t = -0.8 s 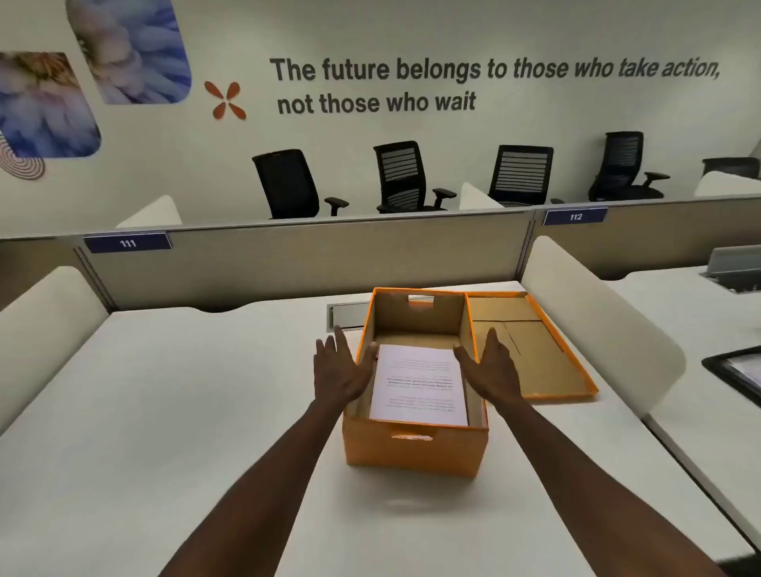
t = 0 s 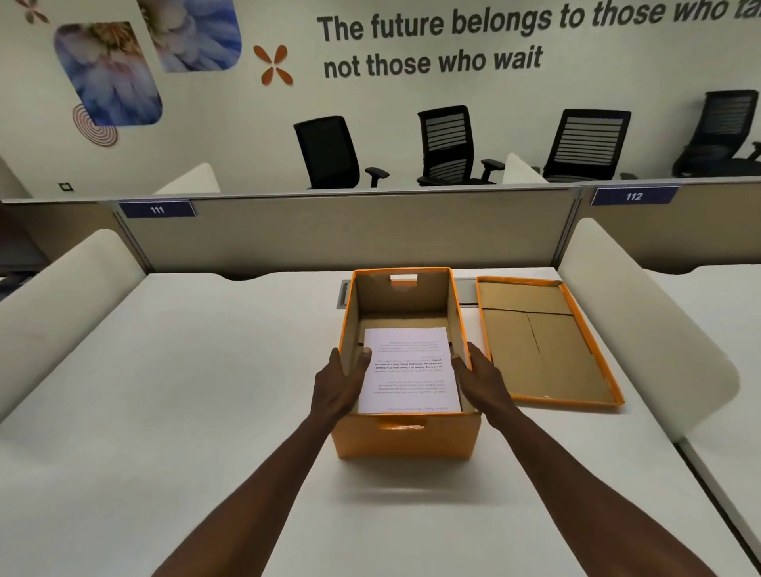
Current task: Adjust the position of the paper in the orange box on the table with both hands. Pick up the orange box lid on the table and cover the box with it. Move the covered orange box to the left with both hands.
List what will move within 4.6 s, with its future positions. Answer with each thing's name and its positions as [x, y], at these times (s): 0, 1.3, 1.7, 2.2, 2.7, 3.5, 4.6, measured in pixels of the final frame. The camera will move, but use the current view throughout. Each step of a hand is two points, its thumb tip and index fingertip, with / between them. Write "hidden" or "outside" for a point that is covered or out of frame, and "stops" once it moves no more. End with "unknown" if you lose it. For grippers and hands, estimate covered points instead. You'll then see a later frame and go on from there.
orange cardboard box: [405, 371] [401, 427] stops
orange box lid: [542, 341] [555, 305] [570, 244] [434, 225] [398, 329] [405, 339] [407, 339]
left hand: [370, 346]/[344, 349] [400, 337]/[370, 317] [448, 320]/[435, 307] [378, 291]/[365, 278] [355, 347]/[326, 331] [367, 360]/[343, 347] [375, 351]/[345, 338]
right hand: [451, 353]/[463, 341] [555, 295]/[557, 297] [638, 245]/[631, 238] [552, 303]/[558, 261] [468, 384]/[481, 358] [465, 403]/[477, 374] [453, 353]/[473, 332]

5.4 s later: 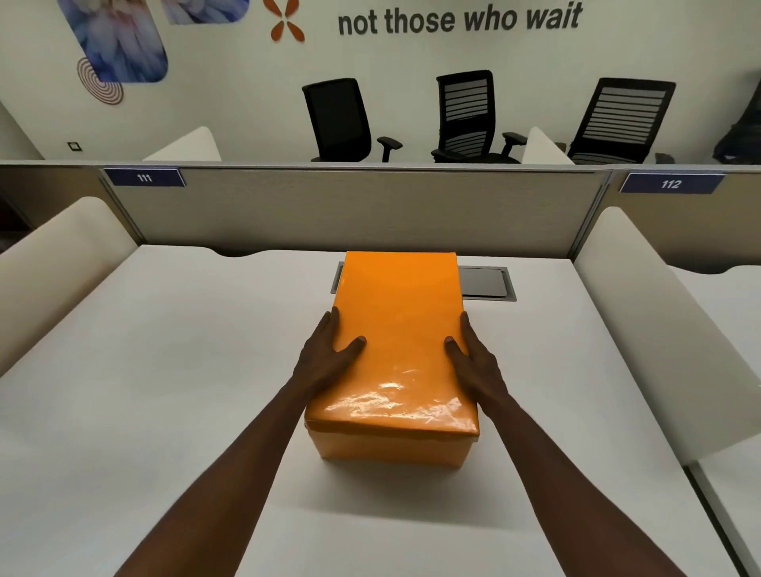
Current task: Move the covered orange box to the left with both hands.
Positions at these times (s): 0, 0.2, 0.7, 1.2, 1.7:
orange cardboard box: [392, 449] [396, 450] [403, 451] [398, 461] [253, 441]
orange box lid: [397, 339] [398, 340] [401, 339] [399, 345] [300, 332]
left hand: [366, 336]/[334, 306] [358, 333]/[327, 311] [341, 356]/[336, 348] [360, 426]/[314, 368] [251, 431]/[213, 355]
right hand: [448, 335]/[468, 312] [456, 335]/[472, 320] [462, 364]/[474, 344] [437, 438]/[468, 369] [311, 418]/[365, 352]

